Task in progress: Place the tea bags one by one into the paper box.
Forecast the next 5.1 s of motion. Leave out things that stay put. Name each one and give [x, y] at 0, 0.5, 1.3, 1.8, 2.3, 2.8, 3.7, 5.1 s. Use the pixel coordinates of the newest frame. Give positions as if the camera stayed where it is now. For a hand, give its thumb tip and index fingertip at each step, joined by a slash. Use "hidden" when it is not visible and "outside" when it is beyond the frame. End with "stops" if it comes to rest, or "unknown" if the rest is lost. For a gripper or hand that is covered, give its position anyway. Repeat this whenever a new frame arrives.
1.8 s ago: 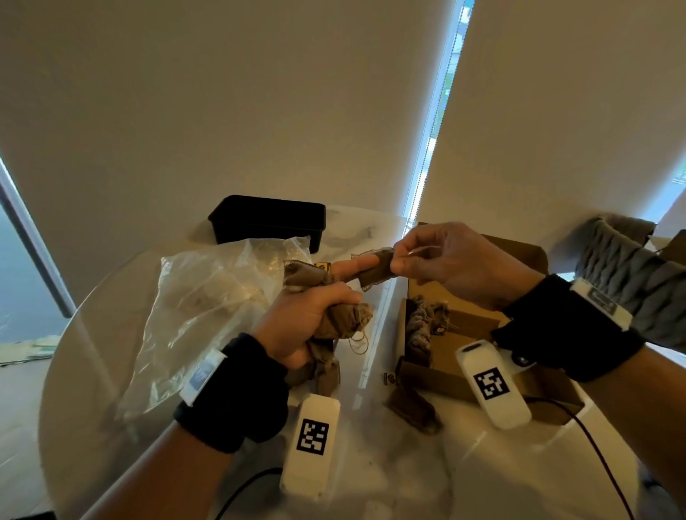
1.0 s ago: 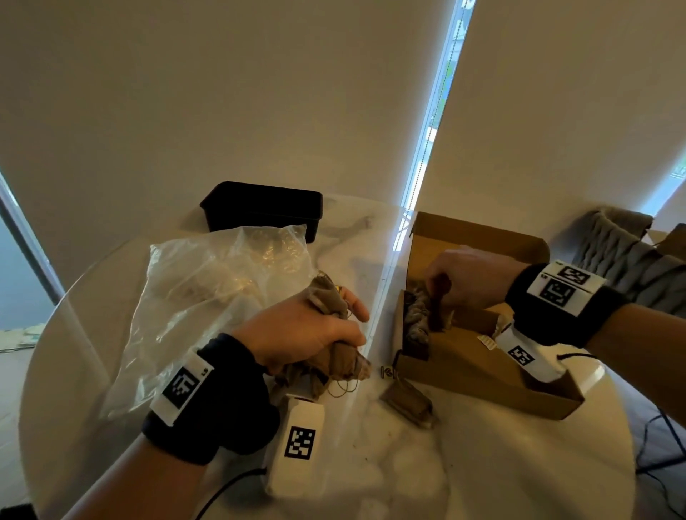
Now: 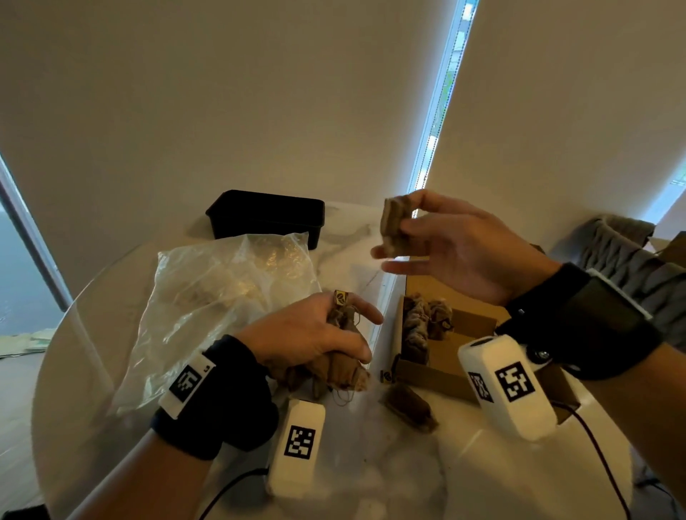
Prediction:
bunch of brown tea bags: [338, 365] [323, 337] [283, 287] [300, 302] [319, 315] [316, 308] [311, 299] [302, 305]
brown tea bag: [394, 226] [390, 256] [304, 230] [331, 235] [406, 263] [436, 305] hidden hidden
brown tea bag: hidden hidden hidden hidden hidden hidden [347, 253] [334, 272]
left hand: [380, 353]/[389, 319] [353, 315]/[372, 253] [292, 265]/[320, 226] [313, 273]/[329, 227] [332, 284]/[350, 251] [333, 271]/[345, 267] [328, 256]/[337, 251] [335, 270]/[332, 275]
right hand: [401, 224]/[389, 218] [403, 251]/[390, 238] [448, 257]/[421, 250] [415, 243]/[412, 240] [412, 253]/[411, 242] [434, 314]/[433, 312] [365, 243]/[357, 242] [368, 280]/[369, 275]

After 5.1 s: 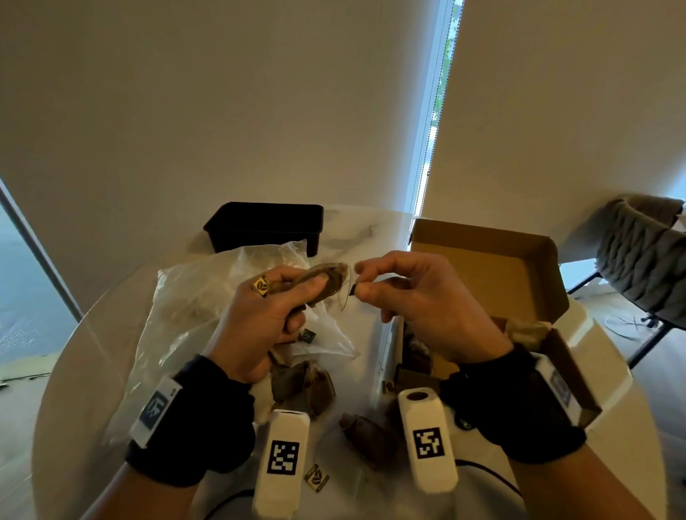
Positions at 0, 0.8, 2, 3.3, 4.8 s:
bunch of brown tea bags: [292, 318] [299, 320] [310, 337] [312, 337] [205, 203]
brown tea bag: [322, 282] [439, 308] [447, 341] hidden hidden
brown tea bag: hidden hidden hidden [334, 304] [402, 351]
left hand: [323, 280]/[322, 285] [311, 306]/[319, 282] [307, 325]/[323, 301] [337, 323]/[349, 298] [227, 154]/[261, 138]
right hand: [356, 289]/[356, 284] [435, 294]/[440, 295] [459, 369]/[436, 360] [338, 283]/[336, 283] [372, 324]/[339, 280]

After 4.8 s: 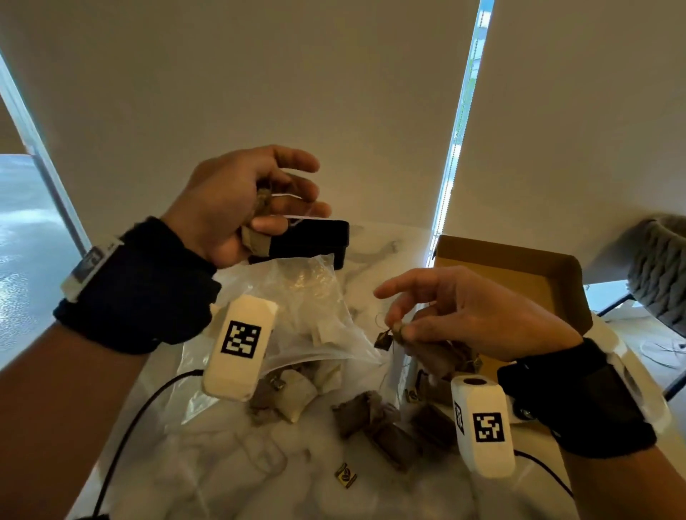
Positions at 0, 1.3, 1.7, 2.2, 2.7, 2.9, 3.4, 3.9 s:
brown tea bag: [431, 355] [404, 420] stops
brown tea bag: hidden [344, 264] [336, 267] [308, 257] [378, 295] [387, 303] [487, 328] [466, 341]
brown tea bag: hidden [266, 301] [253, 299] [241, 299] [291, 317] [310, 323] [354, 339] [377, 324]
left hand: [278, 178]/[309, 165] [343, 263]/[364, 246] [331, 268]/[348, 243] [310, 264]/[298, 246] [373, 289]/[379, 266] [388, 296]/[388, 268] [353, 314]/[380, 279] [379, 318]/[385, 305]
right hand: [402, 331]/[372, 290] [436, 286]/[417, 291] [456, 279]/[438, 287] [497, 280]/[458, 275] [406, 274]/[403, 303] [400, 288]/[407, 307] [488, 312]/[481, 311] [459, 345]/[456, 339]

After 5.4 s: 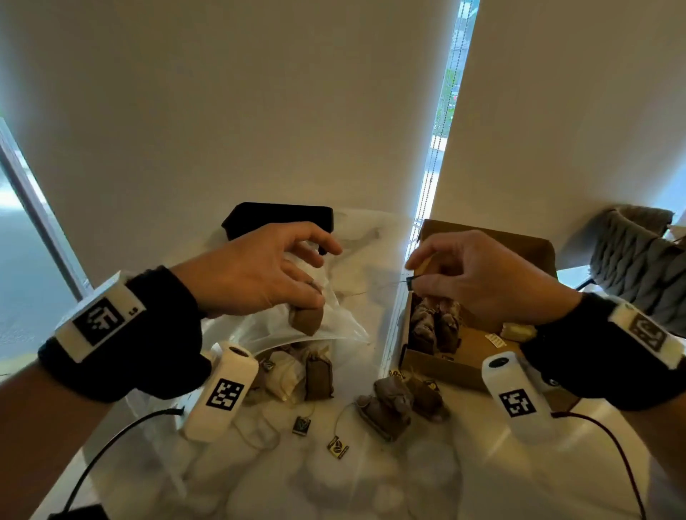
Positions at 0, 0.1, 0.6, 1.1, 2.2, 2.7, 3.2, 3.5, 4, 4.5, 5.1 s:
brown tea bag: [392, 393] [392, 393] [392, 393] [392, 393] [392, 393] [401, 392] [379, 347] [365, 318] [308, 274] [357, 298] [311, 279]
brown tea bag: [307, 315] [305, 316] [350, 337] [463, 305] [451, 335] hidden hidden hidden hidden hidden hidden
brown tea bag: [427, 398] [427, 398] [427, 398] [427, 398] [427, 398] [427, 398] [427, 394] [443, 329] [477, 231] [400, 273] [340, 242]
brown tea bag: [382, 418] [382, 418] [382, 418] [382, 418] [382, 418] [387, 420] [387, 410] [357, 342] [318, 280] [357, 314] [314, 291]
brown tea bag: [318, 376] [318, 376] [318, 376] [318, 381] [349, 383] hidden hidden hidden [302, 286] [339, 315] [307, 296]
left hand: [332, 302]/[349, 249] [332, 308]/[347, 254] [368, 328]/[366, 251] [311, 372]/[335, 365] [356, 384]/[383, 366] [389, 379]/[407, 381] [387, 406]/[374, 400] [381, 337]/[386, 339] [319, 265]/[342, 244] [358, 304]/[404, 280] [321, 274]/[343, 245]
right hand: [409, 281]/[400, 269] [422, 266]/[413, 252] [353, 309]/[351, 308] [460, 288]/[453, 280] [462, 341]/[469, 341] [456, 356]/[441, 360] [440, 407]/[438, 408] [461, 316]/[455, 337] [494, 225]/[466, 225] [418, 258]/[409, 276] [450, 258]/[430, 241]

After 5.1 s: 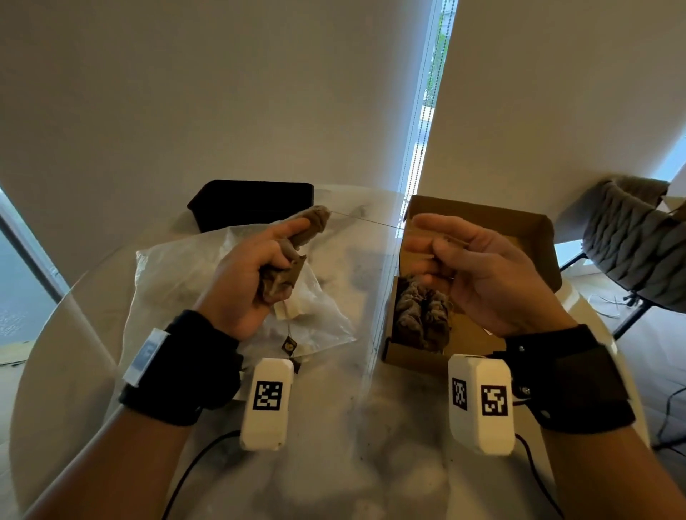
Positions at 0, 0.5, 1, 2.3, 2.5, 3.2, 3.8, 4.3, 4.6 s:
brown tea bag: [279, 268] [322, 294] [325, 285] [315, 288] [312, 288] [242, 276] [287, 277] [251, 278] [284, 287]
brown tea bag: [309, 224] [356, 253] [439, 340] hidden hidden hidden hidden hidden hidden
brown tea bag: [282, 282] [324, 313] [331, 306] [328, 320] [336, 291] [399, 216] [334, 270] [268, 231] [318, 259]
brown tea bag: [272, 288] [308, 319] [315, 316] hidden hidden hidden hidden hidden hidden
left hand: [287, 263]/[316, 227] [331, 299]/[368, 254] [332, 298]/[346, 275] [359, 305]/[349, 269] [355, 301]/[351, 277] [237, 263]/[247, 236] [325, 267]/[324, 283] [264, 238]/[264, 248] [311, 260]/[318, 262]
right hand: [438, 240]/[414, 221] [370, 247]/[364, 242] [442, 336]/[439, 330] [327, 281]/[323, 272] [342, 274]/[336, 274] [411, 222]/[406, 190] [353, 261]/[342, 246] [383, 245]/[363, 233] [335, 248]/[335, 246]

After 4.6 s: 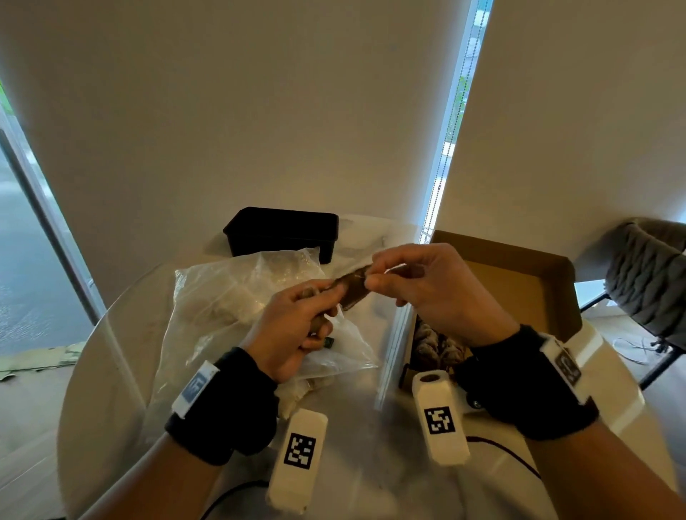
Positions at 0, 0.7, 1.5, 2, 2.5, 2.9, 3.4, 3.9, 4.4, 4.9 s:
brown tea bag: [314, 311] [336, 311] [348, 312] [351, 318] [347, 305] [344, 290] [316, 270] [334, 294] [356, 297] [399, 306]
brown tea bag: [353, 287] [480, 332] [467, 328] stops
brown tea bag: hidden hidden hidden hidden hidden hidden hidden [304, 281] [317, 297] [326, 299]
left hand: [341, 287]/[346, 289] [335, 322]/[340, 299] [354, 300]/[350, 291] [354, 306]/[357, 298] [347, 307]/[341, 282] [333, 286]/[337, 268] [303, 264]/[307, 254] [325, 285]/[333, 271] [347, 294]/[350, 263] [353, 303]/[362, 283]
right hand: [366, 278]/[366, 276] [485, 324]/[480, 322] [481, 317]/[487, 315] [474, 370]/[475, 375] [474, 378]/[451, 386] [391, 329]/[374, 297] [395, 317]/[396, 332] [426, 295]/[438, 301] [373, 294]/[364, 261] [403, 300]/[405, 299]

